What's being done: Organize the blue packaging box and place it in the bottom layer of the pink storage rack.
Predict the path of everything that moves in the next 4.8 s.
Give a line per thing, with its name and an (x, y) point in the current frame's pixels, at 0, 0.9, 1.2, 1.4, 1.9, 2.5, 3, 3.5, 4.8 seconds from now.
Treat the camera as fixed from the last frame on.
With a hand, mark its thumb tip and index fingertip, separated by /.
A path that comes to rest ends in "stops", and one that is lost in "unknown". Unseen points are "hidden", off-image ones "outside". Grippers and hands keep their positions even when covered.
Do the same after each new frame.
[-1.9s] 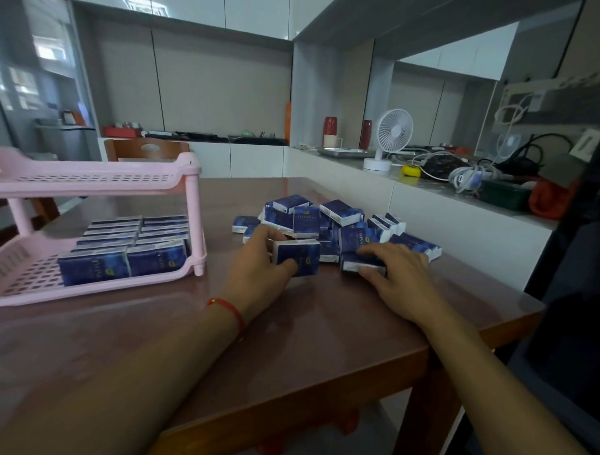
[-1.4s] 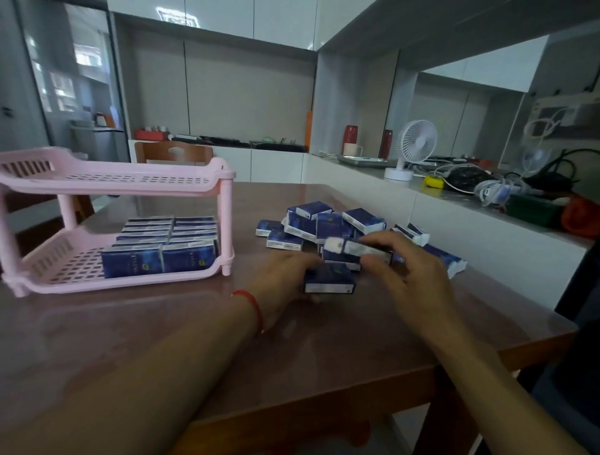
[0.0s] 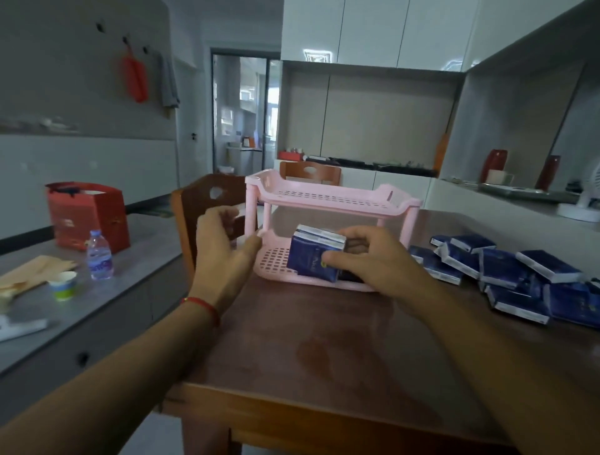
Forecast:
blue tissue pack: (321, 237) (285, 218) (286, 227) (288, 232) (290, 231) (289, 230) stops
blue tissue pack: (314, 257) (280, 233) (284, 241) (286, 246) (287, 244) (286, 242) stops
left hand: (259, 236)/(239, 213) (268, 257)/(257, 232) (266, 262)/(256, 233) (267, 262)/(256, 233) (269, 263)/(255, 231) (268, 264)/(255, 234) (276, 265)/(272, 256) (499, 310)/(500, 282) (514, 313)/(515, 291)
right hand: (323, 254)/(332, 236) (284, 228)/(288, 213) (284, 236)/(293, 221) (285, 239)/(293, 225) (289, 245)/(298, 225) (281, 232)/(298, 219) (389, 287)/(377, 278) outside outside

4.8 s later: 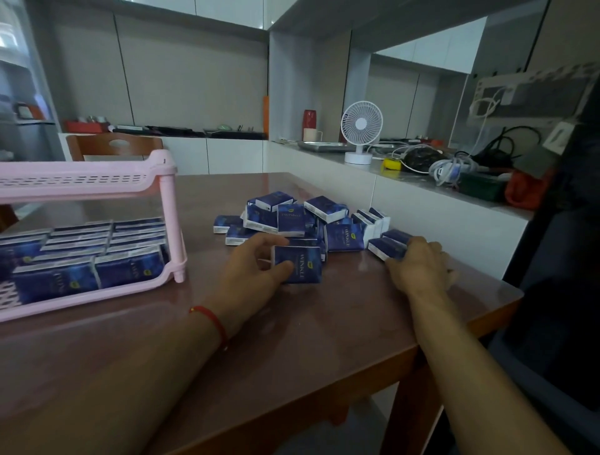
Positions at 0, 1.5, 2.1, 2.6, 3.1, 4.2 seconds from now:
blue tissue pack: (297, 264) (238, 288) (24, 249) outside outside outside
blue tissue pack: (387, 250) (243, 311) (24, 284) outside outside (4, 276)
left hand: (291, 264)/(289, 243) (244, 319)/(247, 277) outside outside outside outside
right hand: (392, 259)/(410, 246) (253, 310)/(248, 272) (30, 285)/(55, 244) outside outside/(14, 237) (8, 289)/(49, 234)

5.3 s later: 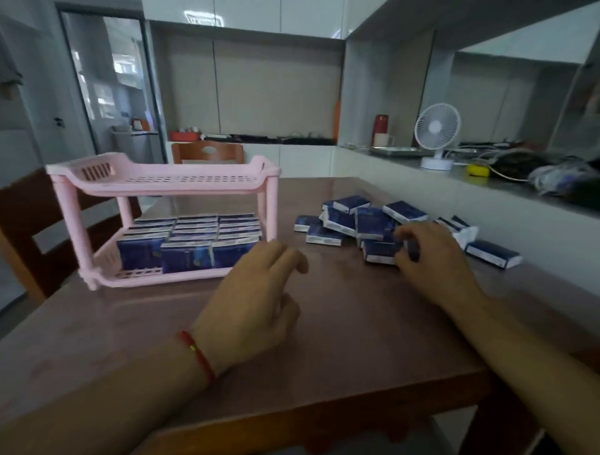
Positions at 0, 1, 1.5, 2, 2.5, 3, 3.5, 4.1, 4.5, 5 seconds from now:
blue tissue pack: (412, 247) (363, 258) (362, 249) (368, 251) (244, 248) (128, 215) (136, 236) (138, 242) stops
blue tissue pack: hidden (424, 248) (373, 268) (368, 271) (242, 275) (120, 240) (136, 257) (139, 262) stops
left hand: (288, 303)/(304, 271) (356, 271)/(364, 238) (357, 280)/(367, 242) (363, 281)/(364, 232) (215, 281)/(216, 225) (101, 270)/(75, 238) (107, 273)/(86, 242) (109, 276)/(84, 243) (106, 276)/(81, 243) (129, 284)/(119, 277)
right hand: (399, 254)/(394, 235) (424, 254)/(424, 229) (374, 267)/(372, 233) (373, 270)/(370, 238) (251, 276)/(250, 240) (135, 235)/(141, 220) (141, 251)/(146, 236) (140, 258)/(139, 236) (146, 263)/(147, 239) (255, 278)/(245, 269)

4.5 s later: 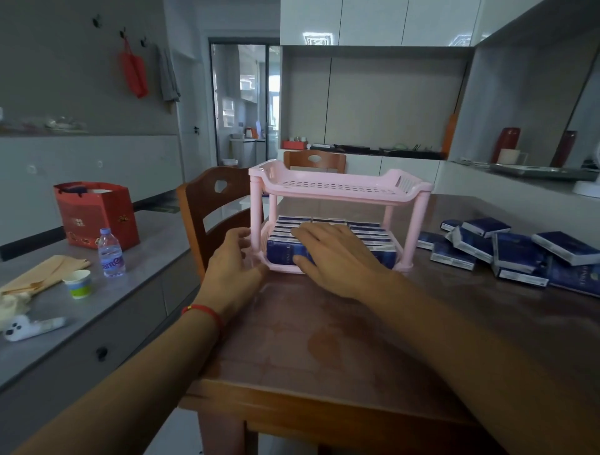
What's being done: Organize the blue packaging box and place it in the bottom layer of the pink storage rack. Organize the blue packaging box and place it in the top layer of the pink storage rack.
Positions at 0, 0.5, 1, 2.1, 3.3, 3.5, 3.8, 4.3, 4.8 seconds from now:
blue tissue pack: outside outside outside outside (517, 301) (513, 300) (510, 286) (484, 262) (395, 120)
blue tissue pack: (565, 247) (565, 247) (565, 247) (565, 247) (540, 291) (523, 288) (502, 294) (474, 292) (387, 151)
left hand: (269, 259)/(253, 230) (293, 270)/(292, 262) (520, 311)/(531, 286) outside/(581, 271) (530, 313)/(543, 277) (540, 303)/(544, 270) (507, 305)/(498, 266) (475, 297)/(463, 260) (381, 153)/(381, 128)
right hand: (297, 255)/(296, 234) (398, 286)/(383, 276) (584, 303)/(571, 300) outside/(591, 286) (566, 264)/(548, 278) (546, 264)/(550, 269) (525, 287)/(516, 261) (493, 283)/(482, 247) (445, 203)/(437, 196)

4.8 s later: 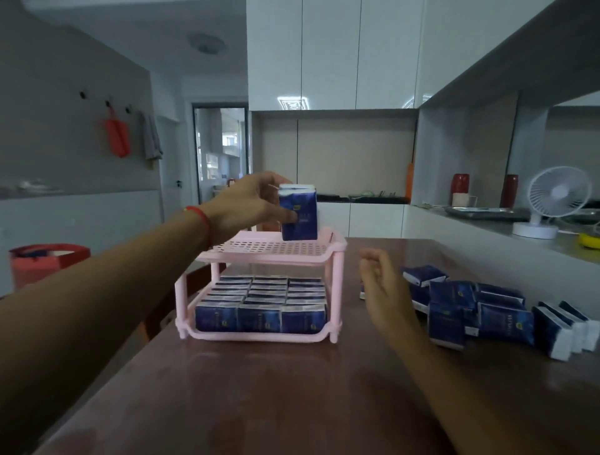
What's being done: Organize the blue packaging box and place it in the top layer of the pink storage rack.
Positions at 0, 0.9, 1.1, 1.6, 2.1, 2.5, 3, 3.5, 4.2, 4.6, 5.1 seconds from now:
blue tissue pack: (297, 190) (311, 212) (312, 212) (311, 220) stops
blue tissue pack: (299, 216) (310, 230) (311, 230) (310, 235) stops
blue tissue pack: (446, 328) (446, 328) (446, 328) (446, 328) (446, 327) (428, 314) (406, 330) (406, 330) (393, 326) (402, 319) (388, 301)
blue tissue pack: (453, 296) (453, 296) (453, 296) (453, 296) (453, 296) (453, 296) (453, 296) (449, 300) (416, 337) (408, 346) (394, 336)
left hand: (291, 218)/(293, 195) (306, 240)/(314, 217) (306, 241)/(315, 212) (294, 210)/(292, 171) (400, 352)/(407, 330) (419, 339)/(397, 309) (403, 340)/(400, 318) (400, 335)/(401, 319) (393, 354)/(398, 313) (408, 353)/(395, 317) (391, 340)/(383, 298)
right hand: (363, 260)/(358, 252) (361, 276)/(355, 270) (361, 279)/(355, 270) (372, 276)/(367, 268) (432, 307)/(462, 293) (411, 308)/(427, 301) (481, 294)/(481, 278) (454, 304)/(454, 287) (406, 326)/(394, 299) (396, 338)/(392, 318) (423, 260)/(402, 284)

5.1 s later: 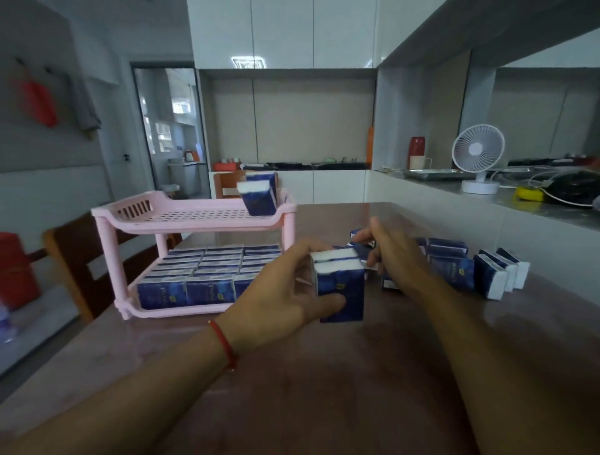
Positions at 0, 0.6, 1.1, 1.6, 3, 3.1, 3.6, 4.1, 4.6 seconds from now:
blue tissue pack: (262, 181) (262, 181) (262, 181) (255, 168) (256, 168) (255, 167) (258, 172) stops
blue tissue pack: (257, 198) (257, 198) (257, 198) (258, 192) (256, 172) stops
blue tissue pack: (336, 258) (198, 166) (192, 160) (209, 165) (254, 175) (253, 173) (253, 174) (257, 177) (256, 177)
blue tissue pack: (340, 292) (209, 195) (202, 192) (214, 194) (256, 197) stops
left hand: (341, 297)/(333, 256) (206, 203)/(200, 171) (208, 198)/(201, 155) (215, 200)/(215, 168) (261, 217)/(250, 184) (261, 219)/(256, 185) (256, 217)/(260, 192) (265, 214)/(263, 197) (221, 177)/(224, 155)
right hand: (375, 216)/(356, 242) (339, 238)/(334, 254) (252, 209)/(239, 174) (251, 179)/(248, 176) (260, 193)/(264, 178) (258, 195)/(261, 176) (262, 196)/(264, 179) (265, 202)/(267, 189) (360, 202)/(358, 199)

